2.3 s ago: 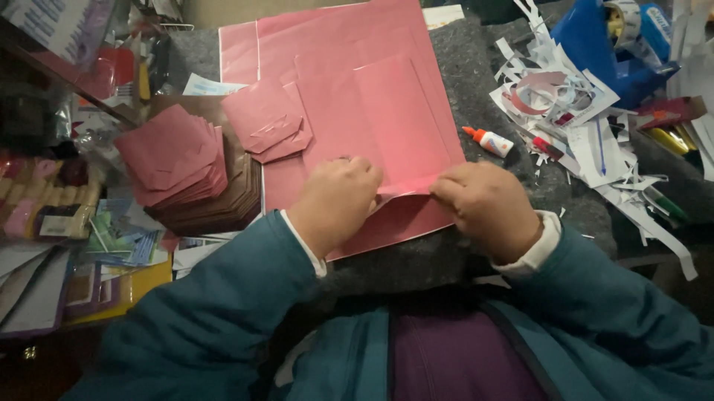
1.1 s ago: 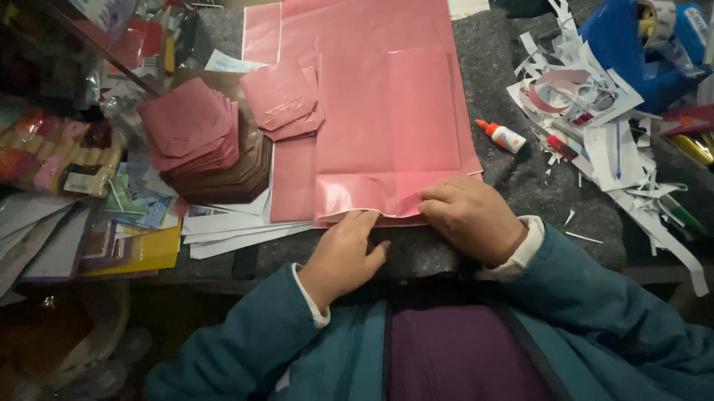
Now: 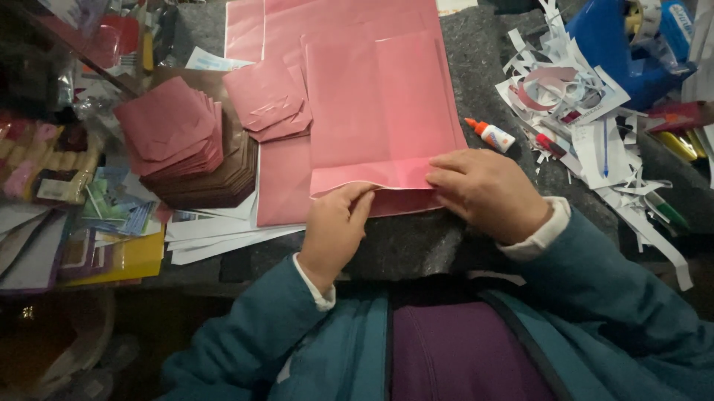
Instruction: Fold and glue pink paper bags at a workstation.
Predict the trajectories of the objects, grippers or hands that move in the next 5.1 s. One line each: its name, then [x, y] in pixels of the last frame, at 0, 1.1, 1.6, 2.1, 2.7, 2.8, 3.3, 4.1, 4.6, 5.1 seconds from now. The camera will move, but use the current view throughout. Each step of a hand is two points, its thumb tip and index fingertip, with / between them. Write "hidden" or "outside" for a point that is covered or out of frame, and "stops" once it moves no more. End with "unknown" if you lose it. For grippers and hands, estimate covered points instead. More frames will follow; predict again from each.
large pink paper bag: [382, 120] [392, 120] [394, 119] [395, 117] [396, 115] [394, 111] [397, 105] [411, 98] [407, 92] [405, 89]
left hand: [370, 194]/[374, 182] [390, 220]/[395, 226] [392, 229]/[397, 234] [395, 219]/[400, 228] [386, 213]/[404, 195] [389, 204]/[401, 180] [407, 188]/[397, 155] [422, 167]/[415, 166] [425, 160]/[435, 159] [409, 165]/[416, 162]
right hand: [440, 202]/[431, 176] [417, 170]/[403, 155] [418, 176]/[404, 162] [420, 176]/[405, 161] [423, 173]/[410, 158] [431, 159]/[416, 144] [479, 148]/[483, 118] [488, 165]/[479, 133] [490, 159]/[487, 133] [492, 165]/[484, 153]

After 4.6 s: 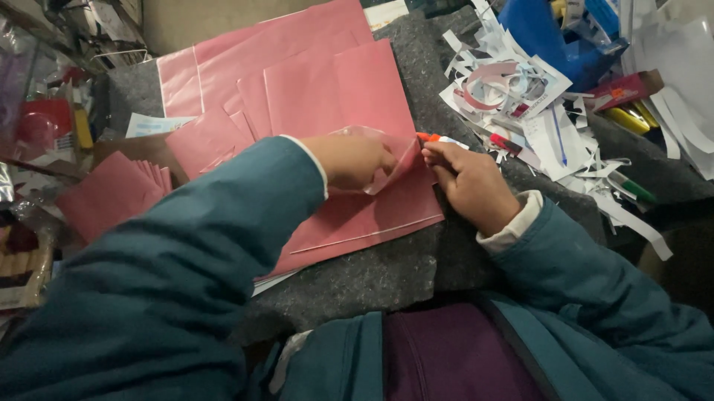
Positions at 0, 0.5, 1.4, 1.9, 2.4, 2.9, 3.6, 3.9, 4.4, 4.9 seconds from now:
left hand: [373, 181]/[384, 178] [360, 188]/[367, 184] [369, 198]/[374, 194] [363, 210]/[366, 203] [361, 197]/[362, 196] [366, 200]/[374, 189] [364, 189]/[366, 187] [372, 148]/[374, 144] [367, 142]/[366, 140] [381, 190]/[379, 186]
right hand: [434, 170]/[425, 145] [437, 175]/[427, 164] [436, 179]/[421, 162] [430, 186]/[413, 173] [429, 188]/[412, 172] [429, 187]/[411, 173] [406, 211]/[397, 195] [411, 209]/[399, 194] [412, 209]/[399, 195] [410, 206]/[394, 191]

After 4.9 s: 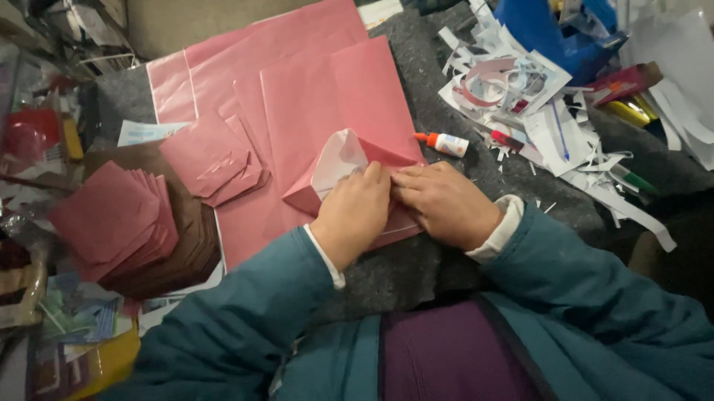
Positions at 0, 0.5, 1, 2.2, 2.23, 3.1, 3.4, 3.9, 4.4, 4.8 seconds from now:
left hand: [380, 194]/[378, 190] [375, 198]/[375, 195] [377, 199]/[375, 196] [364, 203]/[365, 198] [365, 201]/[366, 196] [357, 198]/[362, 185] [359, 200]/[365, 190] [356, 199]/[365, 188] [368, 205]/[369, 201] [372, 213]/[371, 206]
right hand: [409, 209]/[393, 194] [411, 181]/[387, 164] [386, 154]/[367, 138] [440, 181]/[415, 162] [438, 182]/[414, 161] [423, 202]/[401, 174] [428, 196]/[402, 173] stops

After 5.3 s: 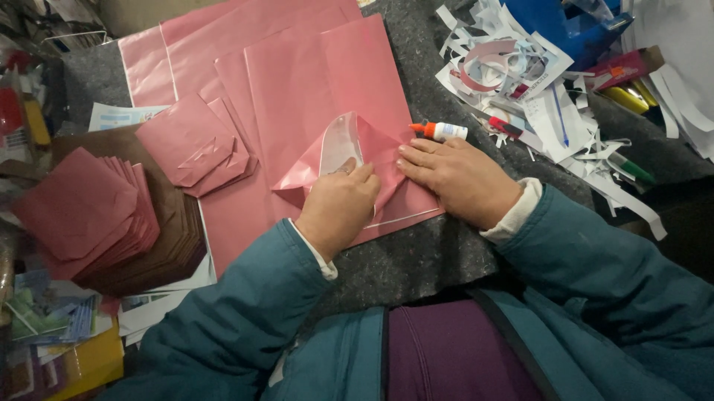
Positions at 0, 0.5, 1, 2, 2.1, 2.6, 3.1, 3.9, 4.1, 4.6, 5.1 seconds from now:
large pink paper bag: [328, 110] [329, 110] [337, 109] [328, 120] [327, 121] [330, 128] [329, 127] stops
left hand: [371, 207]/[369, 191] [369, 204]/[367, 195] [367, 202]/[371, 186] [263, 205]/[268, 171] [269, 214]/[266, 169] [265, 219]/[237, 165] [313, 225]/[279, 169] [343, 240]/[296, 174] [342, 239]/[297, 175] stops
right hand: [427, 182]/[402, 163] [428, 185]/[402, 163] [419, 240]/[381, 216] [353, 189]/[333, 187] [354, 193]/[331, 190] [338, 193]/[344, 188] [339, 193]/[338, 188] [306, 155]/[310, 162] [305, 147]/[313, 158] [303, 148]/[308, 159] [306, 151]/[302, 162]

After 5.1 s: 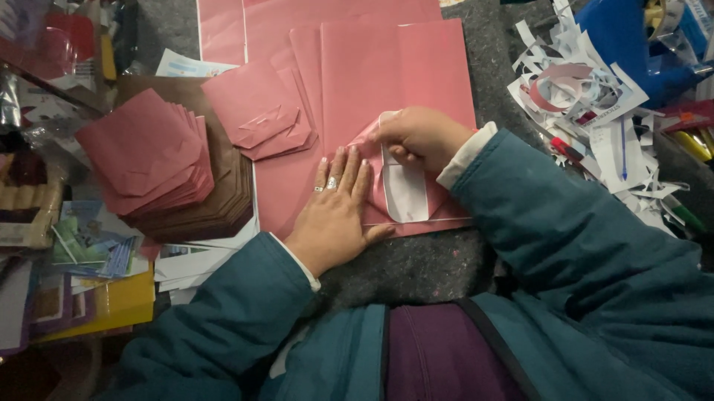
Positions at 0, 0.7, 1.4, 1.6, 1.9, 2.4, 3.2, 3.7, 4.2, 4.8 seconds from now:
small white glue bottle with orange tip: [506, 140] [506, 140] [506, 140] [506, 140] [506, 140] [506, 140] [499, 142] [516, 100] [392, 109] [394, 104]
left hand: [393, 231]/[363, 161] [389, 230]/[375, 174] [391, 230]/[381, 175] [388, 230]/[380, 174] [389, 236]/[370, 180] [392, 239]/[382, 177] [392, 219]/[368, 175] [379, 193]/[363, 145] [382, 194]/[359, 135] [379, 199]/[357, 138]
right hand: [373, 135]/[367, 146] [375, 140]/[380, 149] [377, 141]/[381, 150] [390, 121]/[396, 117] [361, 199]/[353, 153] [389, 155]/[389, 103] [492, 168]/[495, 136] [520, 116]/[525, 89] [388, 111]/[391, 107] [386, 104]/[396, 100]

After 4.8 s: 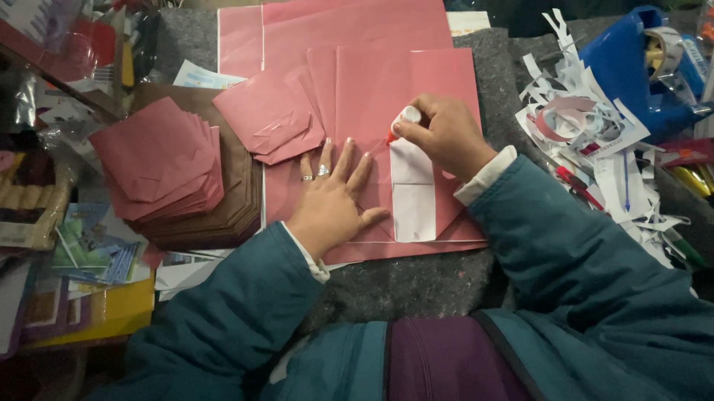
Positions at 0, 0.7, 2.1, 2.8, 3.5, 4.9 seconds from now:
small white glue bottle with orange tip: [403, 124] [394, 130] [405, 158] [408, 198] [422, 200] [458, 125]
left hand: [386, 214]/[367, 155] [389, 214]/[356, 149] [389, 227]/[356, 150] [371, 199]/[357, 154] stops
right hand: [398, 124]/[407, 121] [389, 131]/[399, 130] [400, 161]/[406, 158] [404, 201]/[410, 197] [413, 211]/[418, 209] [453, 126]/[461, 125]

